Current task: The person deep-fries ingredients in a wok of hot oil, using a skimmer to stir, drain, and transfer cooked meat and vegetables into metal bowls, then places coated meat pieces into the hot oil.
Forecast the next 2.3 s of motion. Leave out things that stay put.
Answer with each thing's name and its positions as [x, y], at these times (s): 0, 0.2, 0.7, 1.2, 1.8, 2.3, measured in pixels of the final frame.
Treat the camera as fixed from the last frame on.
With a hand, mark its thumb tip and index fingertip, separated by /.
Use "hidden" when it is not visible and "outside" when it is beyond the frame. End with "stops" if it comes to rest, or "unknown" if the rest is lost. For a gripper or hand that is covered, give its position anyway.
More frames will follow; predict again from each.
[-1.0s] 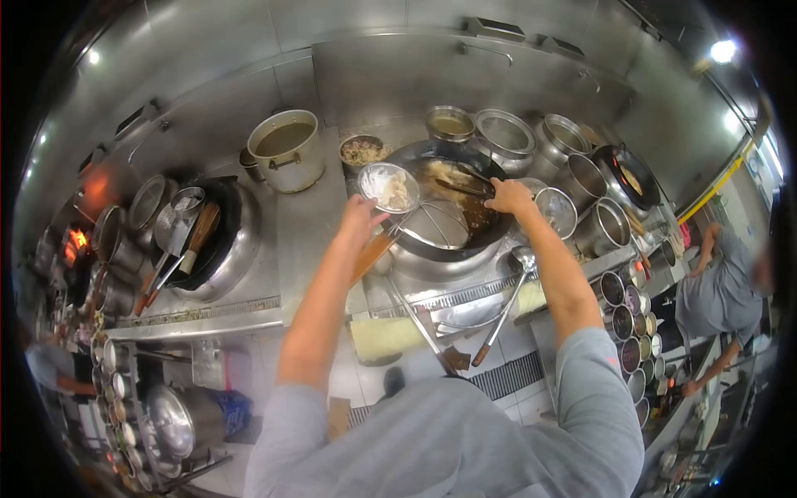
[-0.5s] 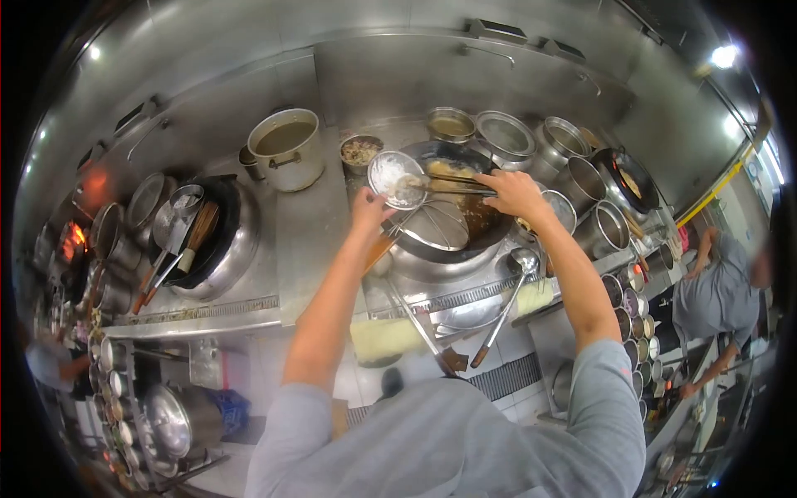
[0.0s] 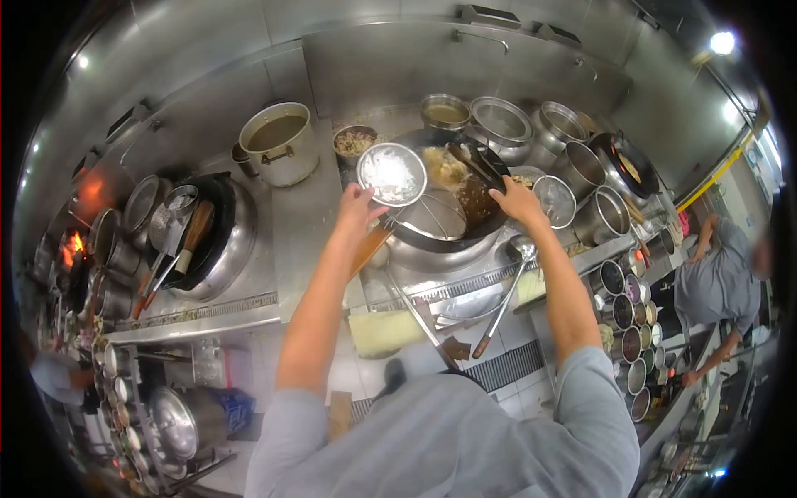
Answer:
small flour-dusted metal bowl: [391, 174] [418, 166] [445, 206] [657, 397] outside [660, 496]
dark metal tongs: [478, 168] [483, 189] [528, 236] [608, 415] outside [620, 482]
left hand: [372, 185]/[368, 188] [397, 178]/[393, 182] [415, 223]/[409, 227] [493, 311]/[507, 290] [568, 406]/[587, 395] [511, 406]/[520, 391]
right hand: [493, 190]/[507, 177] [495, 209]/[508, 195] [542, 260]/[551, 237] [603, 432]/[601, 421] outside [634, 474]/[627, 471]

